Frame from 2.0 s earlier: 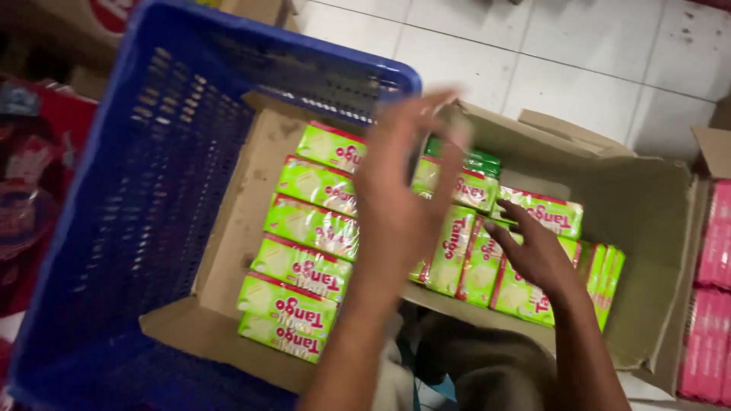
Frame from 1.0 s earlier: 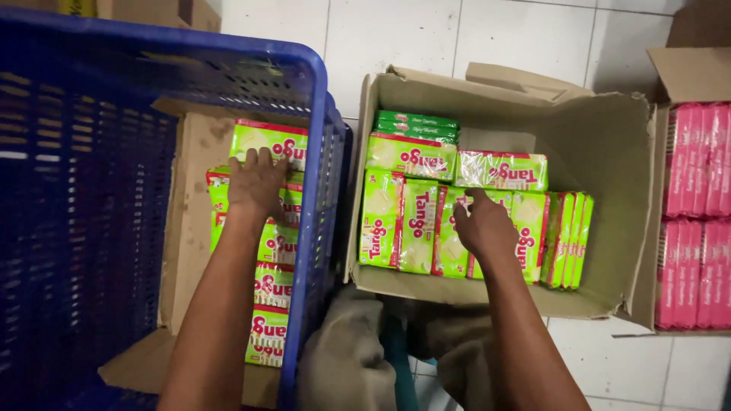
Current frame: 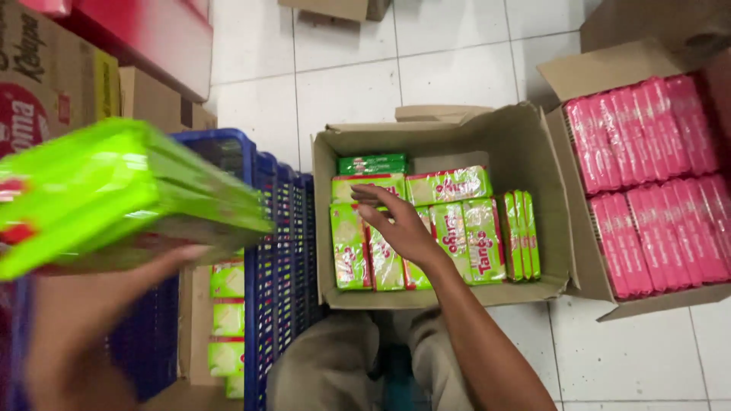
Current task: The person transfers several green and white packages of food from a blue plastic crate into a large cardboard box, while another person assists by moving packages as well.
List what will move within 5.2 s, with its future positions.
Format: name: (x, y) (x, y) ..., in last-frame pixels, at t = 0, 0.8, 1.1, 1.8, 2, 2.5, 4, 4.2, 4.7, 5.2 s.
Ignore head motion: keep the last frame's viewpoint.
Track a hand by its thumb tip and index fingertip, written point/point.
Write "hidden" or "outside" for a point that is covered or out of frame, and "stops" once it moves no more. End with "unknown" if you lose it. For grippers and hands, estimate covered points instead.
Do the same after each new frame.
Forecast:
green Tango wafer bundle: (131, 194) (446, 152) (444, 154) (453, 155) (443, 157) (435, 156) (446, 170) (436, 161) (443, 160) (443, 160)
left hand: (191, 252)/(142, 195) (365, 215)/(355, 195) (358, 207)/(352, 195) (358, 209)/(351, 193) (358, 211)/(352, 195) (360, 207)/(355, 193) (362, 228)/(355, 212) (366, 216)/(360, 203) (381, 199)/(376, 181) (218, 245)/(214, 216)
right hand: (361, 209)/(352, 188) (445, 171)/(442, 137) (441, 162)/(436, 139) (448, 156)/(441, 146) (437, 171)/(434, 148) (408, 168)/(421, 150) (475, 153)/(485, 153) (430, 163)/(442, 167) (405, 163)/(413, 164) (369, 257)/(361, 232)

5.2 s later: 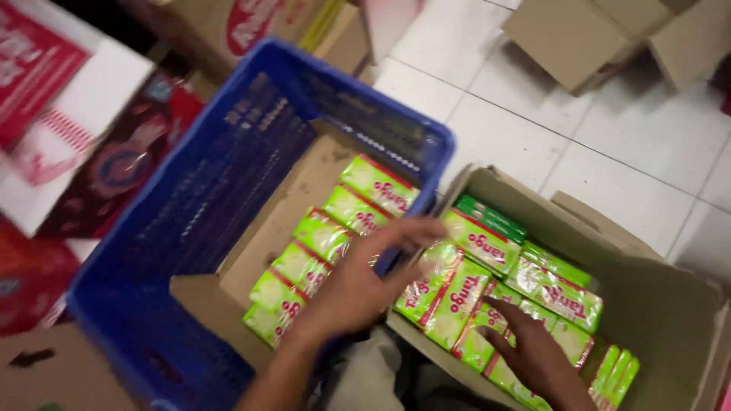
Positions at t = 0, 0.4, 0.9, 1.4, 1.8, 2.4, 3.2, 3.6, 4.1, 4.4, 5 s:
green Tango wafer bundle: (326, 236) (326, 236) (325, 244) (303, 209) (411, 178) (618, 305) (565, 263) stops
green Tango wafer bundle: (303, 269) (303, 269) (303, 269) (303, 269) (303, 269) (303, 269) (303, 269) (303, 269) (303, 269) (303, 269) (311, 291)
left hand: (434, 263)/(445, 233) (329, 245)/(343, 213) (332, 244)/(345, 226) (304, 233)/(303, 196) (377, 223)/(390, 146) (577, 325)/(630, 287) (498, 304)/(507, 284) (491, 304)/(497, 273) (500, 299)/(513, 275) (483, 276)/(515, 266) (308, 299)/(325, 259)
right hand: (481, 331)/(482, 299) (405, 308)/(426, 292) (405, 275)/(418, 277) (405, 260)/(423, 254) (502, 281)/(539, 242) (617, 357)/(640, 303) (568, 286)/(594, 260) (590, 260)/(608, 272) (550, 272)/(550, 270) (498, 279)/(489, 260) (425, 281)/(429, 270)

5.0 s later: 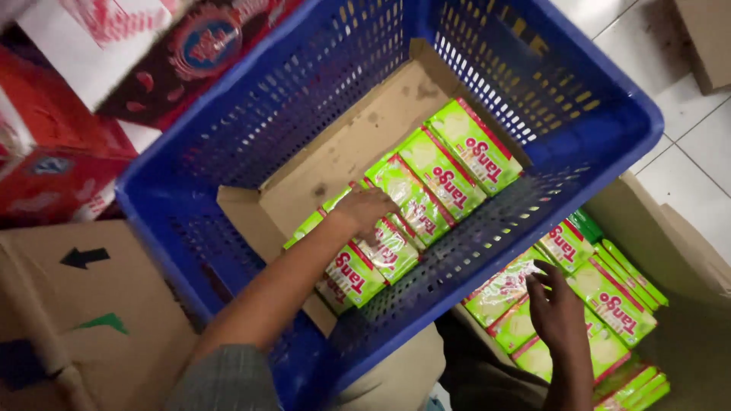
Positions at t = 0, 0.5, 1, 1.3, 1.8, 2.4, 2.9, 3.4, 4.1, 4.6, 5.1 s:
green Tango wafer bundle: (380, 245) (362, 239) (369, 216) (534, 165) outside (643, 249) (599, 212) (602, 217) stops
green Tango wafer pack: (475, 146) (475, 146) (475, 146) (475, 146) (475, 146) (475, 146) (475, 146) (475, 146) (475, 146) (481, 146) (481, 100)
left hand: (371, 251)/(396, 212) (365, 244)/(375, 224) (363, 241)/(375, 193) (467, 199)/(470, 127) outside (575, 299)/(585, 267) (584, 286)/(596, 261) (608, 288)/(624, 266) (485, 127)/(513, 108) (468, 158)/(504, 136) (475, 143)/(464, 76)
right hand: (531, 278)/(531, 265) (517, 272)/(523, 261) (532, 274)/(545, 261) (576, 277)/(592, 254) (658, 333)/(728, 311) (615, 260)/(664, 249) (566, 227)/(608, 199) (556, 241)/(564, 228) (521, 268)/(531, 255) (522, 262)/(529, 251) (541, 265)/(544, 251)

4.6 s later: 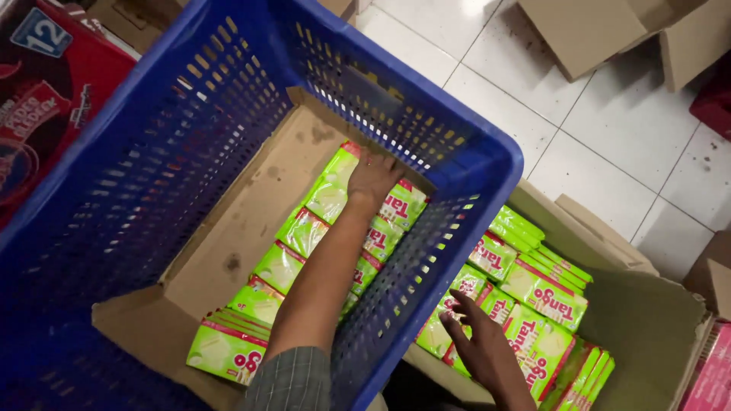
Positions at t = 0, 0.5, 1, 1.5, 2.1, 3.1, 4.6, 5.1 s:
green Tango wafer pack: (383, 186) (350, 164) (660, 335) (533, 328) (498, 328) (467, 313) (454, 311) (454, 311)
green Tango wafer bundle: (232, 348) (232, 348) (232, 348) (232, 348) (232, 348) (232, 348) (232, 348) (247, 366)
left hand: (373, 201)/(403, 171) (357, 210)/(326, 141) outside/(662, 238) (578, 350)/(499, 281) (469, 293)/(455, 269) (480, 300)/(459, 276) (266, 317)/(281, 282) (294, 322)/(277, 321)
right hand: (442, 315)/(449, 294) (458, 320)/(460, 296) (649, 393)/(594, 322) (549, 363)/(554, 330) (508, 332)/(508, 327) (474, 307)/(513, 279) (463, 337)/(482, 318) (457, 340)/(480, 324)

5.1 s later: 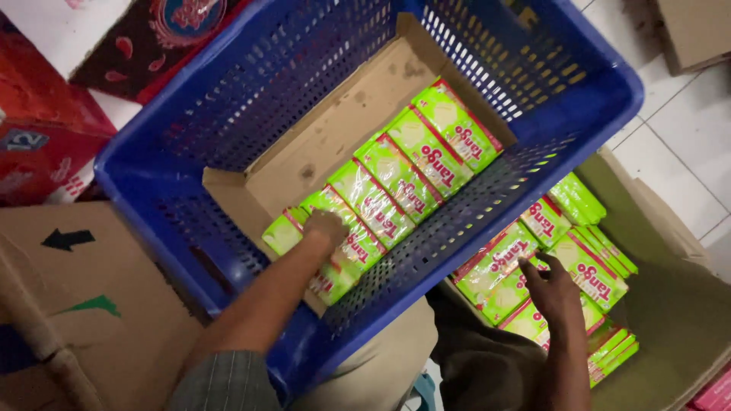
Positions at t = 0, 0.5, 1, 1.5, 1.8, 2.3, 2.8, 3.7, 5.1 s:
green Tango wafer bundle: (311, 253) (344, 206) outside (666, 373) (626, 334) (654, 269) (636, 258) (630, 257) (630, 257)
left hand: (354, 230)/(337, 228) (337, 235)/(342, 193) outside (685, 388)/(632, 317) (609, 325)/(600, 284) (612, 257)/(617, 231) (636, 261)/(644, 239) (551, 138)/(559, 107) (406, 172)/(377, 160)
right hand: (517, 259)/(537, 256) (529, 261)/(542, 257) (607, 336)/(618, 279) (651, 400)/(656, 352) (622, 350)/(657, 337) (642, 274)/(662, 258) (582, 253)/(636, 238) (572, 288)/(569, 249) (513, 243)/(517, 235)

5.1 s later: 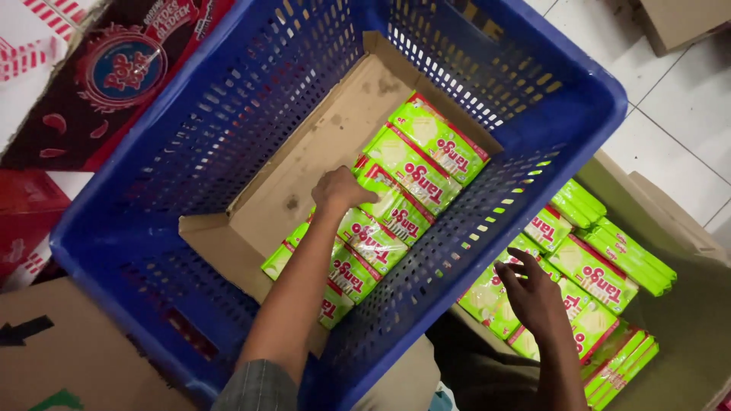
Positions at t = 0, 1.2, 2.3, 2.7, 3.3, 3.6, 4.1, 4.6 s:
green Tango wafer stack: (391, 203) (393, 187) (626, 360) (548, 305) (538, 305) (538, 306) (529, 318) (529, 318)
left hand: (382, 199)/(352, 188) (407, 221)/(350, 173) (579, 285)/(557, 254) (492, 270)/(486, 241) (511, 288)/(500, 256) (593, 343)/(576, 299) (426, 194)/(422, 157) (361, 211)/(334, 180)
right hand: (500, 266)/(505, 256) (527, 285)/(532, 263) (652, 355)/(649, 352) (571, 304)/(569, 309) (550, 306)/(548, 316) (545, 320)/(560, 322) (578, 331)/(595, 313) (524, 302)/(533, 295)

